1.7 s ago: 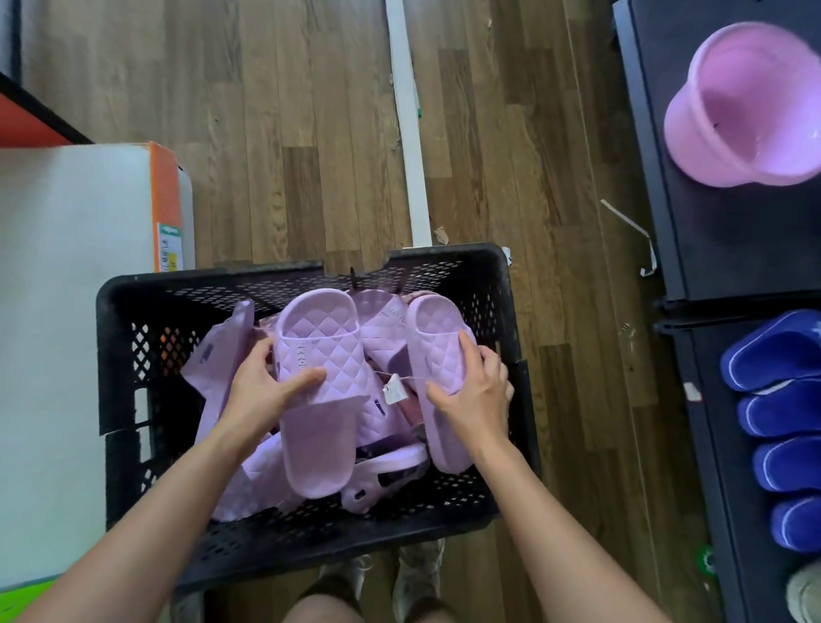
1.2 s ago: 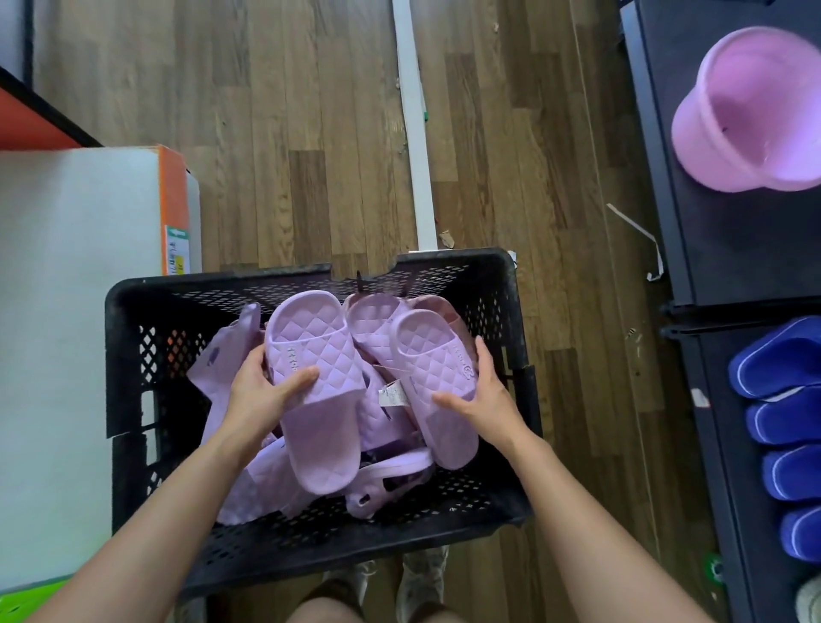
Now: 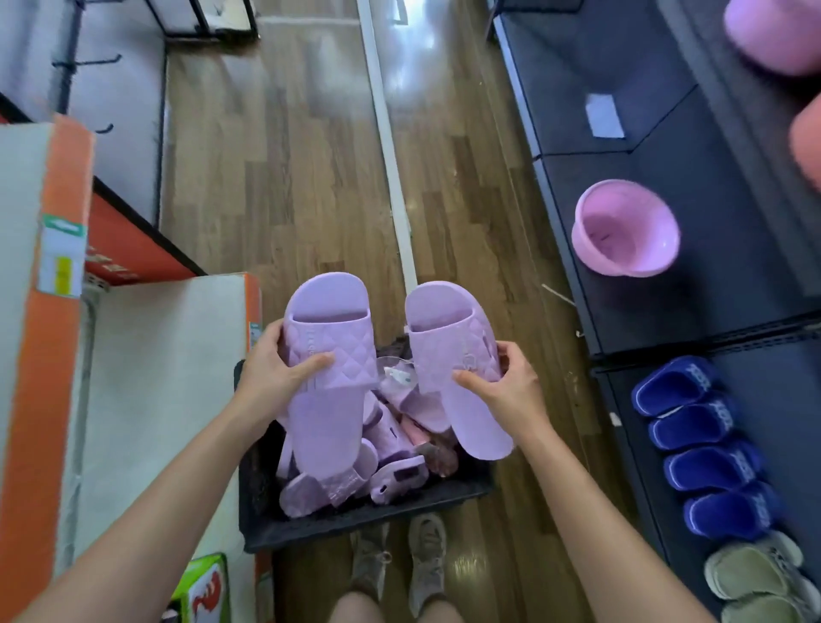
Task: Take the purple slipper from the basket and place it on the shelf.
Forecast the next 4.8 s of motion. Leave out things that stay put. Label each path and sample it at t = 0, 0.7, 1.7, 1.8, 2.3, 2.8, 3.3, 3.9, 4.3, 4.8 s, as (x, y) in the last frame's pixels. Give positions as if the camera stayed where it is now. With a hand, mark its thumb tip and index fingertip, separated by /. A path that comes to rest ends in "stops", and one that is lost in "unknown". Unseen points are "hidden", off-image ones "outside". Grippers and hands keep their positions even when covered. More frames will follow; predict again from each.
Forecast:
purple quilted slipper: (328, 372) (521, 246) hidden hidden hidden hidden hidden hidden hidden hidden
purple quilted slipper: (458, 367) outside hidden hidden hidden hidden hidden hidden hidden hidden
right hand: (452, 370)/(481, 349) outside unknown

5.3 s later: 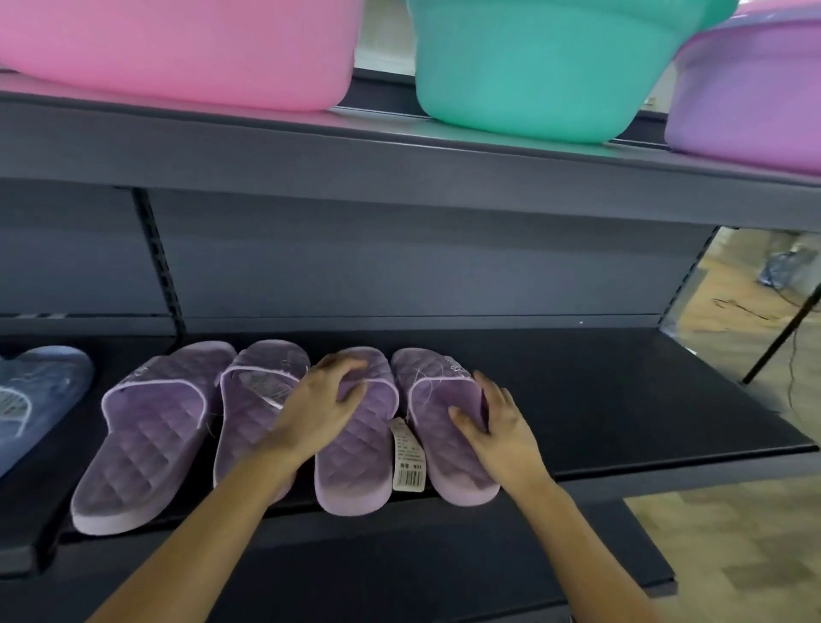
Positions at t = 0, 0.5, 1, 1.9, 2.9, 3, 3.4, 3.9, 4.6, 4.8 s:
purple quilted slipper: (358, 434) (355, 414) (355, 414) (355, 414) hidden hidden hidden hidden hidden hidden
left hand: (362, 383)/(368, 360) (331, 463)/(332, 401) outside unknown
right hand: (448, 404)/(473, 370) (467, 499)/(475, 440) outside/(475, 598) unknown

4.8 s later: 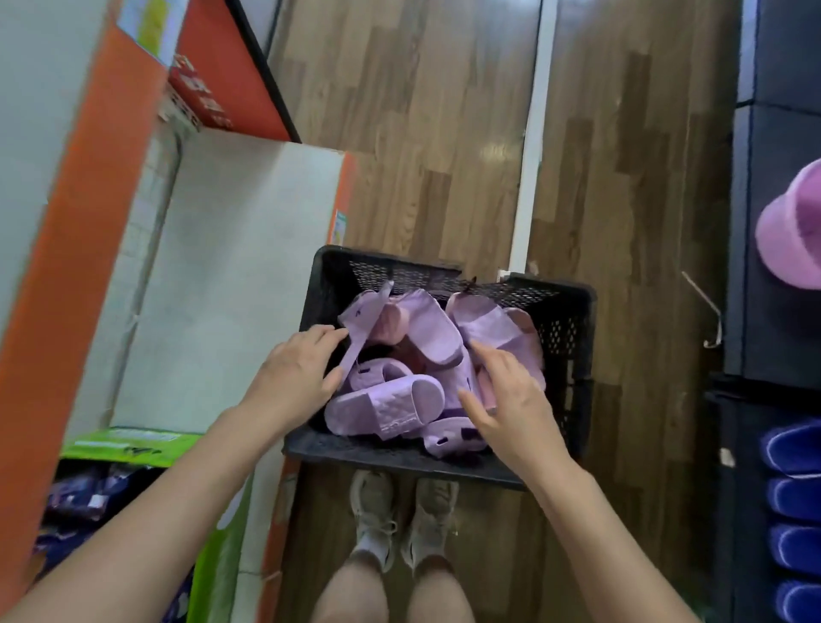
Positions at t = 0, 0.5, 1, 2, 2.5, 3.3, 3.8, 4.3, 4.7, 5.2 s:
purple quilted slipper with tag: (363, 328) (362, 330) (379, 321) (380, 371) (334, 358) (320, 377) (356, 334) hidden hidden hidden
purple quilted slipper: (385, 407) (385, 407) (385, 407) (385, 407) (390, 405) (409, 404) (653, 466) hidden hidden hidden
left hand: (341, 362)/(343, 326) (357, 328)/(341, 328) (369, 337)/(368, 341) (379, 361)/(378, 346) (332, 354)/(326, 334) (320, 390)/(306, 344) (342, 383)/(322, 235) unknown
right hand: (455, 385)/(467, 341) (438, 355)/(446, 324) (434, 368)/(441, 346) (405, 356)/(406, 348) (431, 400)/(439, 384) (452, 398)/(451, 387) (811, 379)/(781, 328) unknown

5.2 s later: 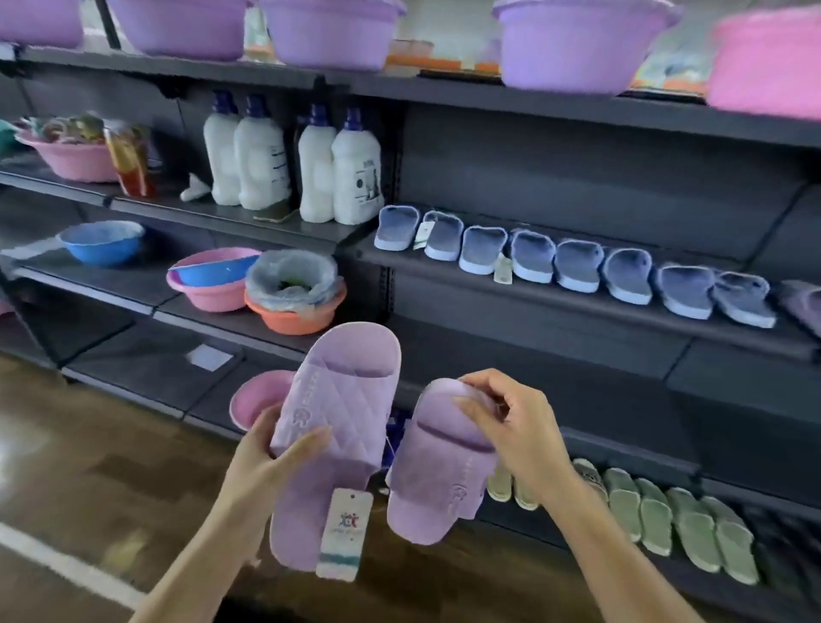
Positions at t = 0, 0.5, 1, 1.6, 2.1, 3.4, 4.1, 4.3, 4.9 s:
purple quilted slipper with tag: (333, 439) (547, 451) outside outside outside outside outside outside outside
purple quilted slipper: (441, 460) (651, 511) outside outside outside outside outside outside outside
left hand: (333, 442)/(317, 404) (590, 458)/(532, 406) outside outside outside outside outside outside outside
right hand: (459, 402)/(455, 389) (696, 450)/(684, 432) outside outside outside outside outside outside outside

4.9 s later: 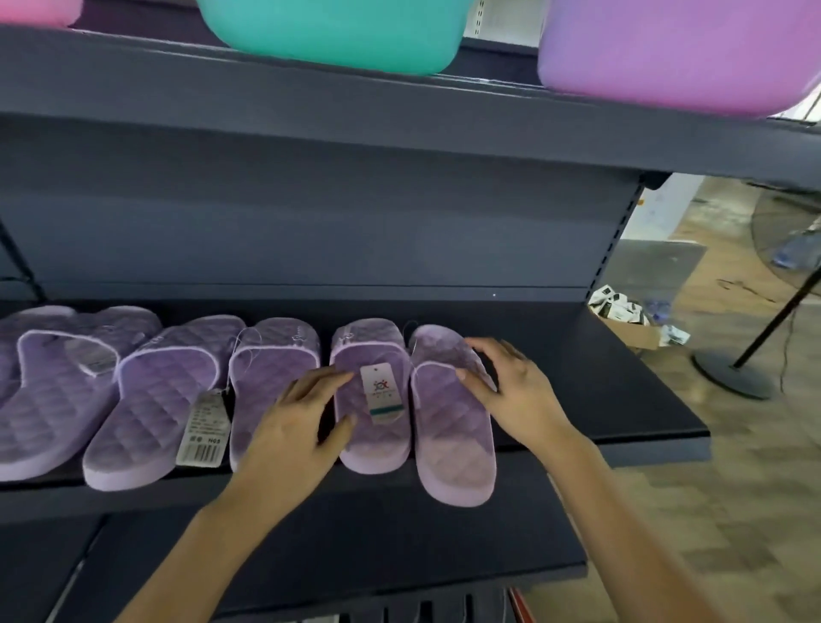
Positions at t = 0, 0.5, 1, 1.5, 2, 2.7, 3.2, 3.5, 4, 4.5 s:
left hand: (354, 416)/(353, 372) (322, 499)/(320, 444) outside unknown
right hand: (459, 370)/(463, 340) (500, 487)/(492, 438) outside outside unknown

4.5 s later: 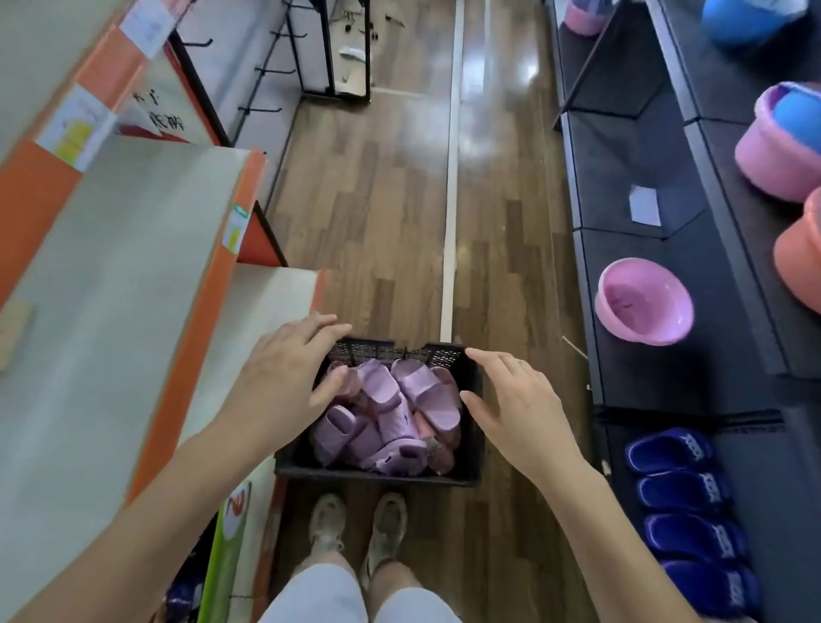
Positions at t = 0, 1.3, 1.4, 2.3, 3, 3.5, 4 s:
purple quilted slipper: (426, 393) (424, 395) (428, 399) (464, 391) (456, 401) (465, 405) (468, 399)
purple quilted slipper: (396, 420) (396, 420) (396, 420) (396, 420) (407, 423) (415, 429) (407, 386)
left hand: (346, 366)/(345, 336) (373, 399)/(376, 388) (374, 399)/(376, 390) (377, 438)/(377, 430) (409, 423)/(394, 424) (410, 435)/(402, 424) (406, 388)/(395, 380)
right hand: (463, 391)/(466, 351) (414, 390)/(437, 379) (415, 393)/(439, 386) (459, 390)/(478, 378) (448, 402)/(469, 385) (455, 405)/(481, 390) (460, 395)/(488, 384)

